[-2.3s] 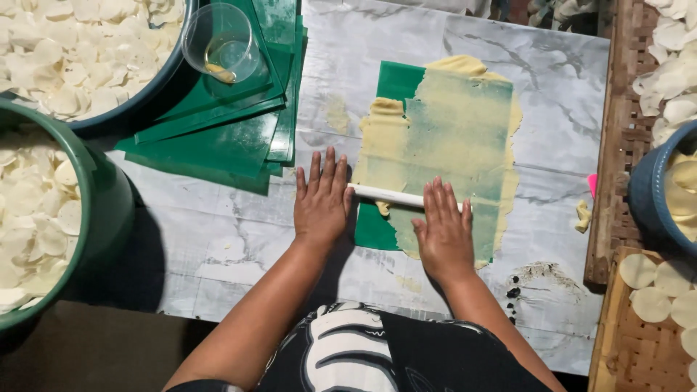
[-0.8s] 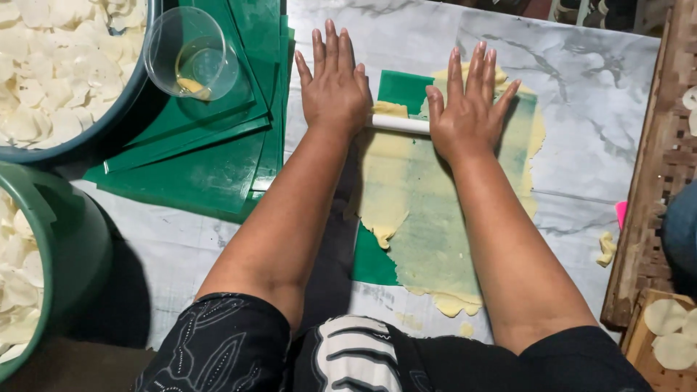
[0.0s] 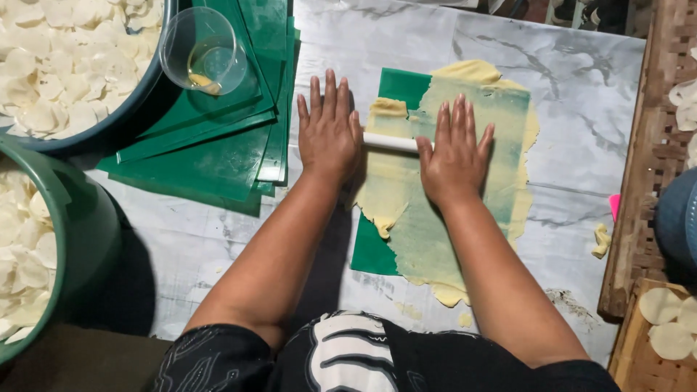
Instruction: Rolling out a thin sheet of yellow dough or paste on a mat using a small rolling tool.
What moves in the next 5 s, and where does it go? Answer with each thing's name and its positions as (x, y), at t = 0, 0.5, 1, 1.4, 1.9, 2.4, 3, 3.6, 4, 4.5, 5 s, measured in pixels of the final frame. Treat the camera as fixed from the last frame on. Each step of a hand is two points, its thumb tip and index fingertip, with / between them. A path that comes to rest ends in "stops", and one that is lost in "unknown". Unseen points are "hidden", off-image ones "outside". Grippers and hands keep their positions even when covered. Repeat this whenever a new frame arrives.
white rolling pin: (396, 144) (399, 126) (397, 171) (401, 179) (410, 217) (427, 187) (401, 217) (400, 215) (394, 193) (409, 231) (396, 169)
left hand: (357, 113)/(344, 79) (359, 84)/(346, 49) (352, 154)/(338, 127) (365, 127)/(350, 92) (358, 208)/(347, 173) (383, 242)/(384, 225) (318, 190)/(311, 164) (352, 180)/(337, 144) (351, 147)/(335, 109) (347, 216)/(336, 182) (361, 94)/(336, 62)
right hand: (420, 136)/(445, 103) (420, 98)/(445, 62) (438, 167)/(448, 145) (430, 143)/(454, 110) (423, 228)/(434, 194) (463, 233)/(469, 219) (452, 243)/(454, 226) (408, 224)/(431, 189) (417, 174)/(439, 140) (405, 251)/(428, 213) (424, 119)/(451, 88)

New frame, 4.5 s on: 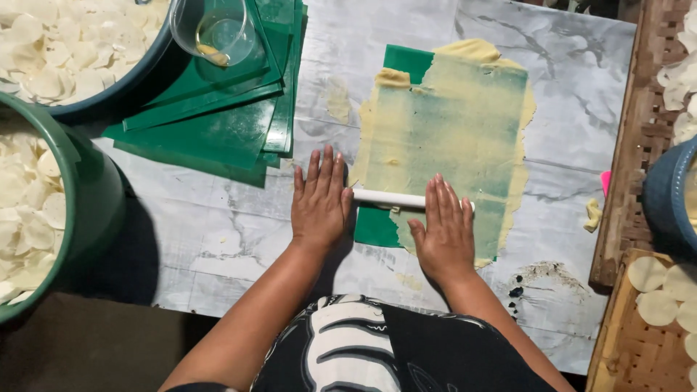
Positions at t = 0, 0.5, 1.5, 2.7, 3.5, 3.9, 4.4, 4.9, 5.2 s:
white rolling pin: (412, 200) (399, 142) (398, 205) (398, 172) (403, 114) (403, 108) (408, 116) (421, 102) (426, 97)
left hand: (351, 187)/(341, 153) (367, 66)/(343, 36) (363, 162)/(351, 128) (361, 113)/(347, 77) (371, 60)/(356, 24) (397, 69)/(400, 45) (387, 87)/(389, 55) (379, 72)/(371, 39) (378, 73)/(368, 43)
right hand: (408, 220)/(430, 183) (427, 91)/(454, 63) (420, 181)/(437, 149) (422, 135)/(444, 101) (428, 77)/(449, 45) (418, 106)/(424, 82) (424, 131)/(426, 114) (417, 106)/(435, 79) (415, 94)/(440, 65)

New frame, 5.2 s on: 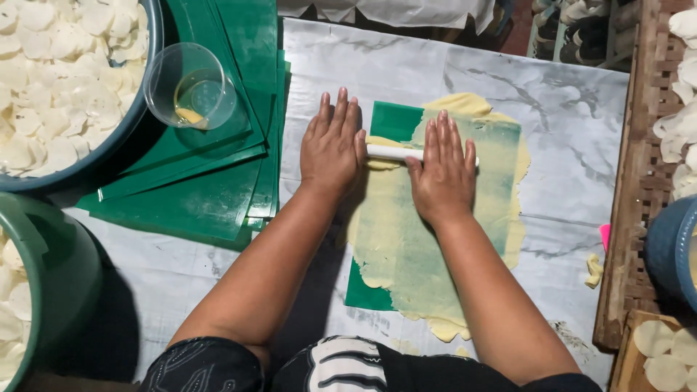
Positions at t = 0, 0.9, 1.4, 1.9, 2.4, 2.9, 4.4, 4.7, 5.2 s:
white rolling pin: (416, 156) (404, 129) (404, 181) (404, 153) (402, 170) (402, 128) (423, 141) (425, 141) (413, 144)
left hand: (365, 132)/(355, 100) (368, 80)/(356, 43) (357, 182)/(353, 154) (369, 118)/(357, 88) (360, 153)/(347, 117) (363, 78)/(349, 41) (367, 110)/(359, 76) (367, 111)/(359, 77) (375, 119)/(368, 88)
right hand: (405, 156)/(430, 122) (425, 100)/(450, 70) (416, 208)/(433, 175) (428, 132)/(450, 107) (416, 173)/(442, 139) (425, 90)/(443, 58) (457, 99)/(461, 92) (458, 76)/(459, 68) (406, 103)/(409, 95)

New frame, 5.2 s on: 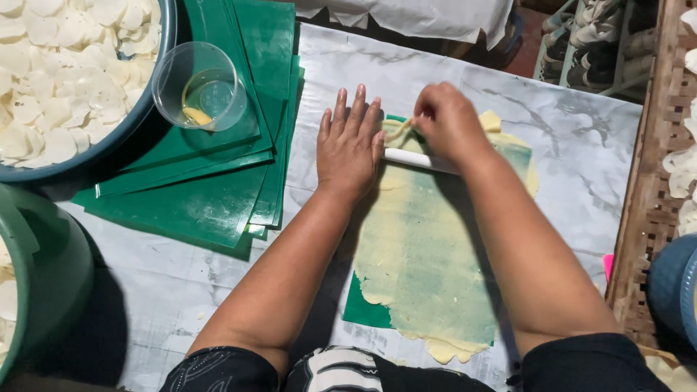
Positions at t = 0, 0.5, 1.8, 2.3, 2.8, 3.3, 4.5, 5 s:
white rolling pin: (423, 161) (411, 158) (436, 150) (413, 181) (416, 145) (407, 166) (400, 225) (398, 244)
left hand: (385, 133)/(380, 101) (393, 141)/(394, 135) (382, 137)/(373, 101) (371, 165)/(365, 135) (381, 89)/(371, 52) (367, 133)/(359, 96) (359, 195)/(346, 155) (357, 207)/(349, 169)
right hand: (417, 119)/(422, 111) (439, 162)/(441, 149) (428, 159)/(453, 128) (438, 199)/(439, 178) (449, 114)/(468, 83) (430, 160)/(450, 127) (437, 209)/(463, 182) (432, 223)/(453, 191)

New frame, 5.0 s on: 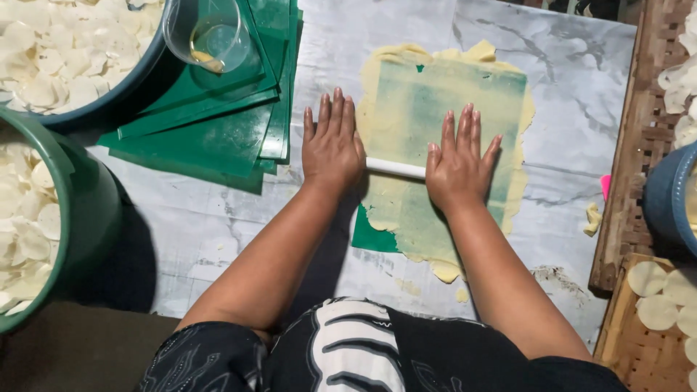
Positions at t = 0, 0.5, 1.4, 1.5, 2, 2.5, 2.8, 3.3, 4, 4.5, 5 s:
white rolling pin: (399, 169) (399, 182) (395, 187) (394, 197) (393, 210) (404, 252) (403, 252) (404, 247) (403, 247) (418, 123) (448, 63)
small yellow dough scrap: (481, 51) (481, 51) (481, 51) (481, 51) (481, 51) (481, 51) (481, 51) (478, 48) (417, 72) stops
left hand: (357, 134)/(348, 98) (357, 122)/(336, 81) (357, 145)/(346, 108) (355, 164)/(346, 127) (356, 172)/(341, 135) (348, 249)/(344, 218) (343, 253)/(347, 232) (339, 252)/(345, 229) (334, 248)/(342, 234) (364, 127)/(360, 110) (384, 36)/(375, 4)
right hand: (430, 145)/(449, 114) (442, 136)/(462, 103) (426, 158)/(446, 124) (423, 175)/(441, 142) (425, 187)/(441, 158) (416, 263)/(432, 231) (472, 159)/(472, 158) (483, 48)/(490, 42) (426, 62)/(427, 63) (434, 143)/(432, 122) (437, 41)/(459, 11)

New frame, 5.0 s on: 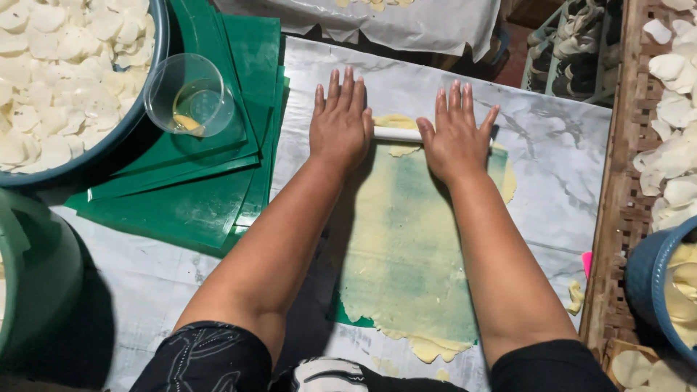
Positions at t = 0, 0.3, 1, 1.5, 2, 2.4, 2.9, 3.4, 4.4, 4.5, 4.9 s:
white rolling pin: (429, 138) (424, 151) (419, 161) (425, 141) (405, 175) (400, 182) (393, 220) (389, 225) (389, 265) (388, 262) (382, 295)
left hand: (367, 111)/(358, 80) (362, 129)/(350, 94) (359, 142)/(349, 107) (364, 97)/(353, 63) (346, 148)/(338, 120) (357, 126)/(344, 90) (343, 207)/(333, 171) (347, 169)/(330, 133) (353, 210)/(338, 172) (353, 218)/(338, 180) (342, 271)/(335, 233)
right hand: (417, 119)/(440, 91) (416, 147)/(443, 117) (409, 164)/(437, 134) (422, 114)/(444, 86) (423, 171)/(436, 146) (433, 144)/(456, 113) (419, 223)/(442, 192) (425, 184)/(449, 153) (421, 220)/(442, 190) (416, 231)/(437, 200) (405, 281)/(425, 248)

